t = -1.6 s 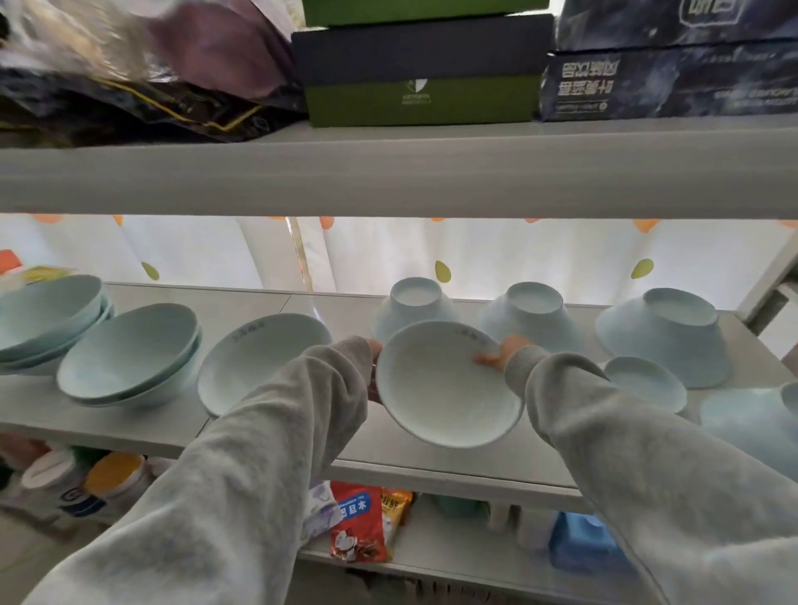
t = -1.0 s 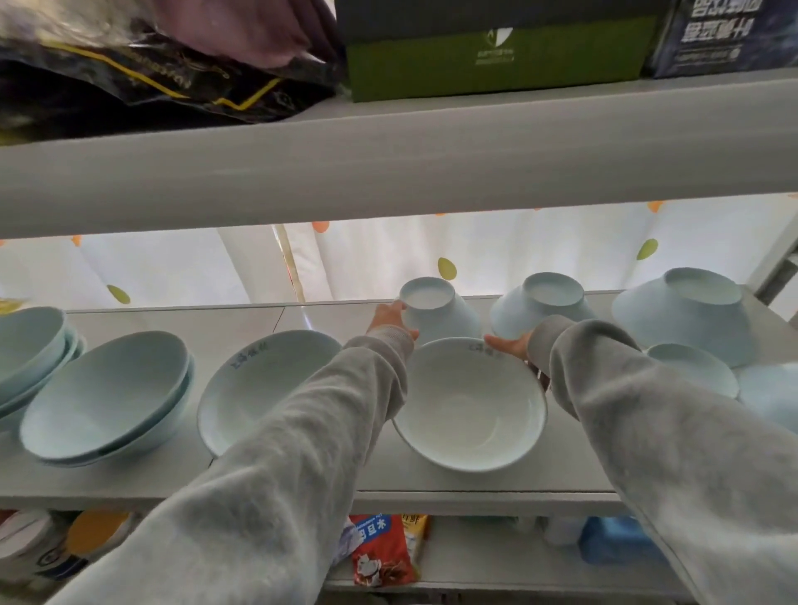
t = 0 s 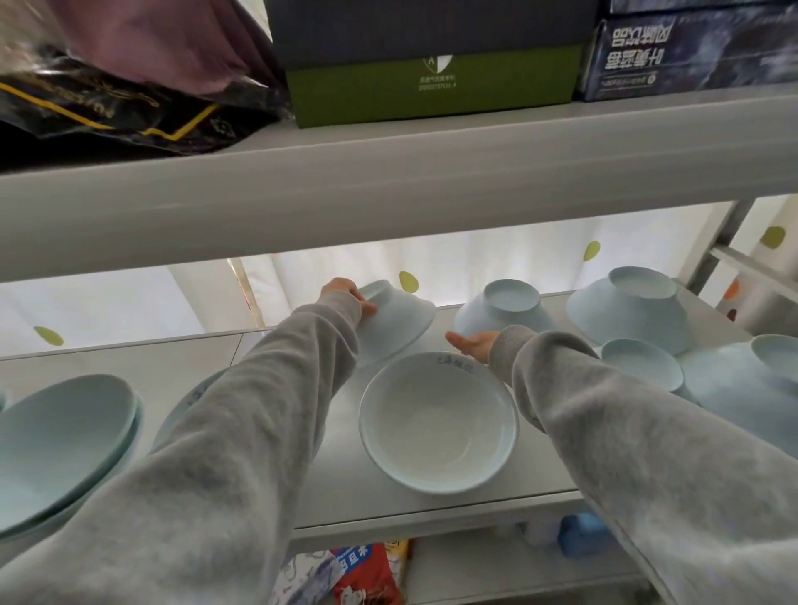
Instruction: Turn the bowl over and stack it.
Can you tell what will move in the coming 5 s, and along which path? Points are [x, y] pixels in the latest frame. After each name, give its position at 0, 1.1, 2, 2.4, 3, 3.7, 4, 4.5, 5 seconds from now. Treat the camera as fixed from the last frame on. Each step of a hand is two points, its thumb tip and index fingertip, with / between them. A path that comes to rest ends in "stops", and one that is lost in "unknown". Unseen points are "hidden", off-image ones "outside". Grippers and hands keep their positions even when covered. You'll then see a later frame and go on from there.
small pale blue bowl: [390, 322] [419, 327] [438, 404] stops
pale blue bowl with lettering: [641, 367] [641, 367] [641, 367] [641, 367] [641, 367] [641, 367] [641, 367] [664, 410] [668, 404]
left hand: [374, 305]/[362, 303] [345, 251]/[368, 288] [383, 358]/[380, 361] [381, 362]/[376, 361] [435, 331]/[422, 304] [574, 354]/[575, 307] [637, 394]/[642, 341] [639, 392]/[625, 380] [627, 472]/[616, 388]
right hand: [447, 331]/[474, 340] [465, 365]/[440, 363] [527, 471]/[480, 465] [523, 468]/[467, 458] [528, 473]/[477, 447] [668, 445]/[619, 394] [699, 416]/[657, 375] [698, 418]/[662, 390] [731, 445]/[670, 389]

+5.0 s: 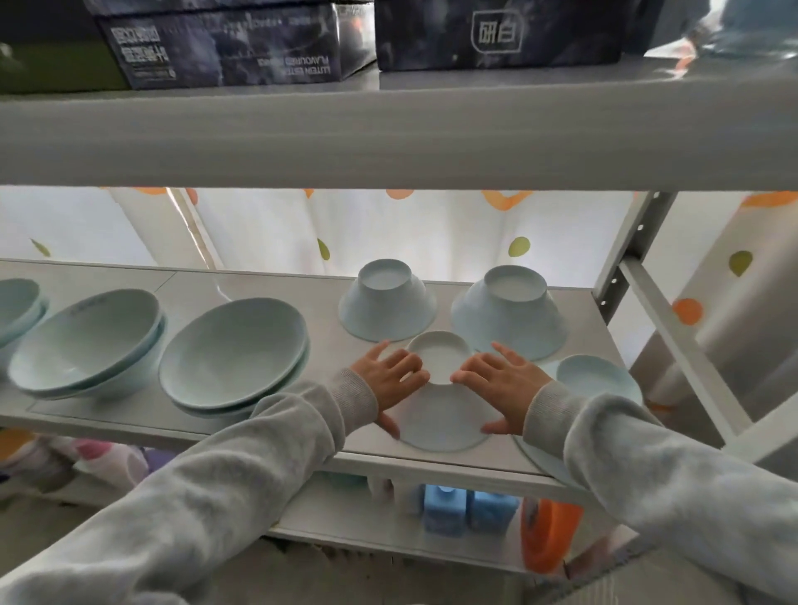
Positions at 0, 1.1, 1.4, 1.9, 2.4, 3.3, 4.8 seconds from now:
pale blue bowl with lettering: [440, 397] [428, 423] [426, 424] [431, 370] [399, 384] [355, 363] [355, 363]
large pale blue bowl: [591, 387] [591, 387] [591, 387] [591, 387] [591, 387] [581, 416] [465, 358]
left hand: [385, 447]/[414, 375] [391, 486]/[423, 391] [391, 480]/[419, 400] [391, 354]/[421, 342] [355, 345]/[374, 354] [470, 392]/[447, 306] [417, 348]/[420, 333]
right hand: [498, 450]/[462, 386] [468, 497]/[446, 403] [458, 489]/[447, 402] [497, 278]/[476, 303] [481, 326]/[466, 358] [578, 386]/[603, 342] [522, 347]/[527, 317]

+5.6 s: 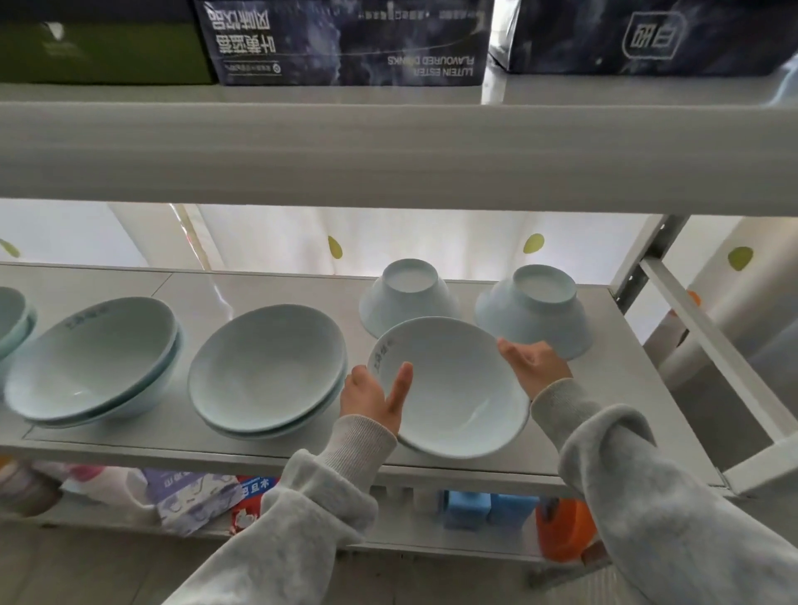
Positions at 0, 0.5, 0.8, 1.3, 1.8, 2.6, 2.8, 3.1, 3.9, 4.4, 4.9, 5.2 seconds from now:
large pale blue bowl: [449, 385] [444, 381] [456, 371] stops
pale blue bowl with lettering: [535, 309] [535, 309] [535, 309] [551, 324] [651, 394] [677, 374] [670, 370] [661, 368] [664, 382] stops
small pale blue bowl: [409, 293] [409, 293] [409, 293] [409, 293] [409, 293] [409, 293] [409, 293] [409, 293] [425, 290] [466, 268] [609, 279] [594, 307]
left hand: [408, 362]/[370, 371] [411, 366]/[368, 365] [411, 365]/[368, 347] [528, 409]/[527, 352] [544, 429]/[612, 383] [563, 305]/[555, 303] [545, 318]/[541, 315] [538, 332]/[516, 334] [423, 301]/[408, 289] [462, 240]/[457, 245] [556, 254]/[587, 264] [553, 305]/[565, 295]
right hand: [495, 339]/[516, 377] [500, 338]/[520, 373] [517, 320]/[518, 330] [556, 328]/[549, 312] [613, 369]/[612, 361] [717, 341]/[684, 362] [693, 339]/[683, 352] [684, 334]/[686, 337] [661, 336]/[670, 330] [687, 344]/[699, 336] [678, 292]/[710, 279] [685, 310]/[658, 331]

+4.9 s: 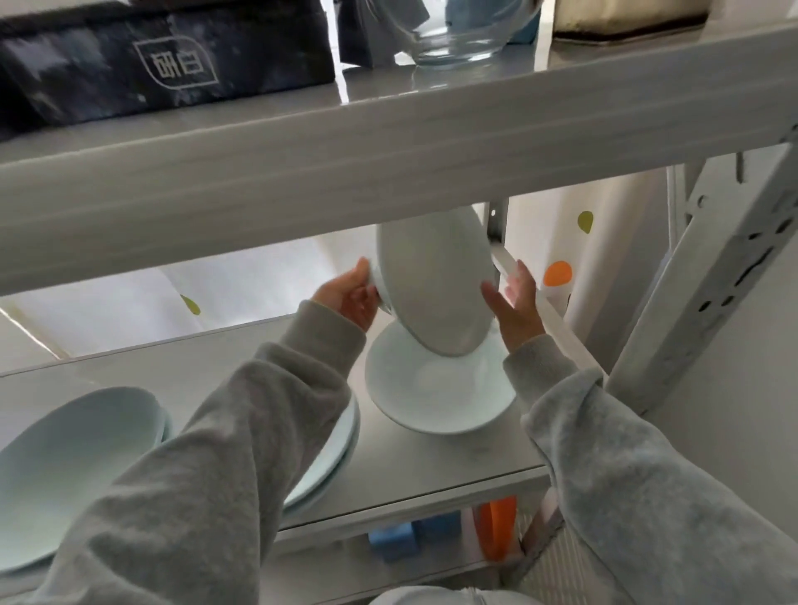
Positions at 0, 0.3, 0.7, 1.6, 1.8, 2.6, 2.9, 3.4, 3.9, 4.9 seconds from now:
pale blue bowl with lettering: [98, 538] [98, 538] [98, 538] [98, 538] [98, 538] [98, 538] [98, 538] [98, 538] [98, 538] [177, 457]
small pale blue bowl: [69, 464] [69, 464] [69, 464] [69, 464] [69, 464] [69, 464] [69, 464] [69, 464] [69, 464] [184, 392]
pale blue bowl with lettering: [327, 484] [327, 484] [327, 484] [327, 484] [327, 484] [327, 484] [327, 506] [473, 465] [470, 430] [470, 430]
large pale blue bowl: [324, 452] [324, 452] [324, 452] [324, 452] [324, 452] [279, 432] [308, 424] [458, 390] [479, 372] [479, 372]
pale blue bowl with lettering: [439, 384] [439, 384] [439, 384] [462, 409] [459, 372] [441, 313] stops
small pale blue bowl: [433, 279] [433, 308] [445, 350] [447, 346] [445, 321] [437, 277] stops
left hand: [366, 270]/[377, 277] [382, 319]/[387, 308] [368, 368]/[371, 369] [435, 377]/[412, 330] [435, 360]/[408, 328] [216, 412]/[196, 431] [224, 390]/[226, 421] [372, 349]/[396, 382] [210, 425]/[202, 400] [132, 432]/[139, 412]
right hand: [479, 282]/[513, 259] [496, 295]/[488, 319] [499, 328]/[518, 329] [459, 374]/[463, 385] [457, 341]/[461, 352] [428, 292]/[427, 346] [356, 367]/[365, 405] [514, 354]/[511, 377] [401, 501]/[414, 504] [215, 400]/[235, 401]

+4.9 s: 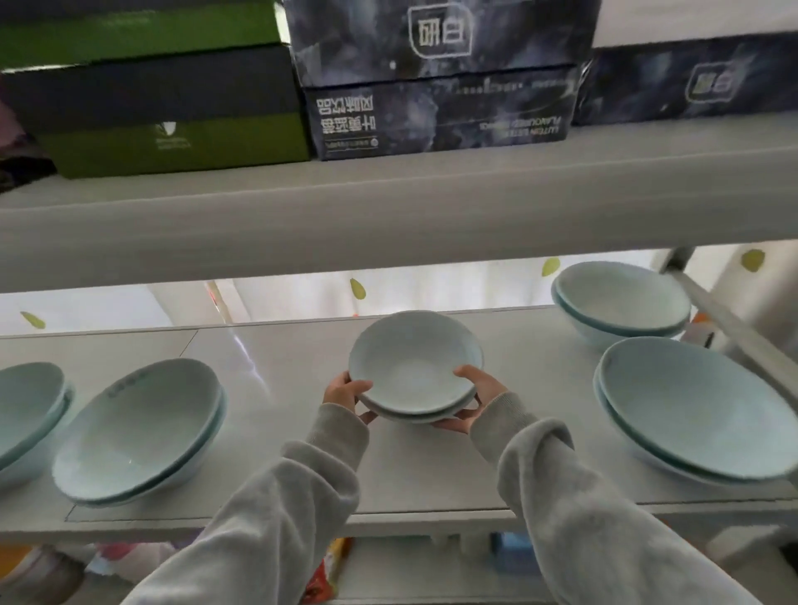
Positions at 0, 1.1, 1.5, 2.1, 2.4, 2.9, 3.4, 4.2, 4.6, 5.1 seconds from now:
pale blue bowl with lettering: [416, 418] [473, 350] stops
small pale blue bowl: [415, 362] [515, 307] stops
stack of two lettered pale blue bowls: [138, 432] [138, 432] [160, 424] [254, 404] [413, 416] [518, 423] stops
left hand: [369, 390]/[373, 373] [305, 354]/[295, 329] [107, 400]/[83, 393] [200, 383]/[211, 394] [363, 378]/[358, 388] [469, 387]/[459, 399] [407, 404]/[394, 406] outside outside outside
right hand: [447, 373]/[453, 379] [348, 374]/[368, 390] [187, 405]/[212, 410] [269, 399]/[291, 410] [450, 413]/[456, 425] [575, 417]/[573, 424] [522, 448]/[534, 467] [45, 464]/[127, 473] outside/[36, 447] outside/[66, 417]

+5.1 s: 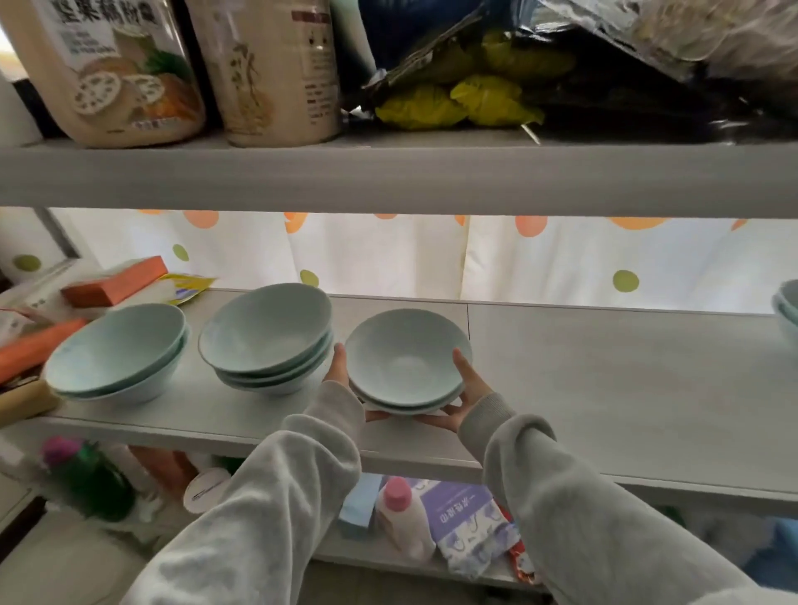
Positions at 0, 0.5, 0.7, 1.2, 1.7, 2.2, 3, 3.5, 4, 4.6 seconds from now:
stack of two pale blue bowls: [408, 362] [615, 338] [691, 334] [719, 324] stops
stack of three pale blue bowls: [268, 337] [268, 337] [268, 337] [268, 337] [268, 337] [268, 337] [285, 337] [327, 342] [546, 365] [782, 417]
left hand: [350, 342]/[369, 365] [573, 309]/[583, 335] [648, 304]/[655, 330] [677, 288]/[697, 314] [613, 302]/[600, 328] [403, 314]/[409, 338] [203, 340]/[225, 364] [261, 343]/[271, 361] [511, 364]/[505, 374] [773, 407]/[750, 420]
right hand: [439, 348]/[443, 370] [682, 320]/[655, 345] [772, 318]/[732, 347] outside/[766, 331] [744, 326]/[690, 355] [506, 319]/[484, 351] [326, 298]/[323, 327] [377, 309]/[371, 334] [660, 343]/[610, 368] outside

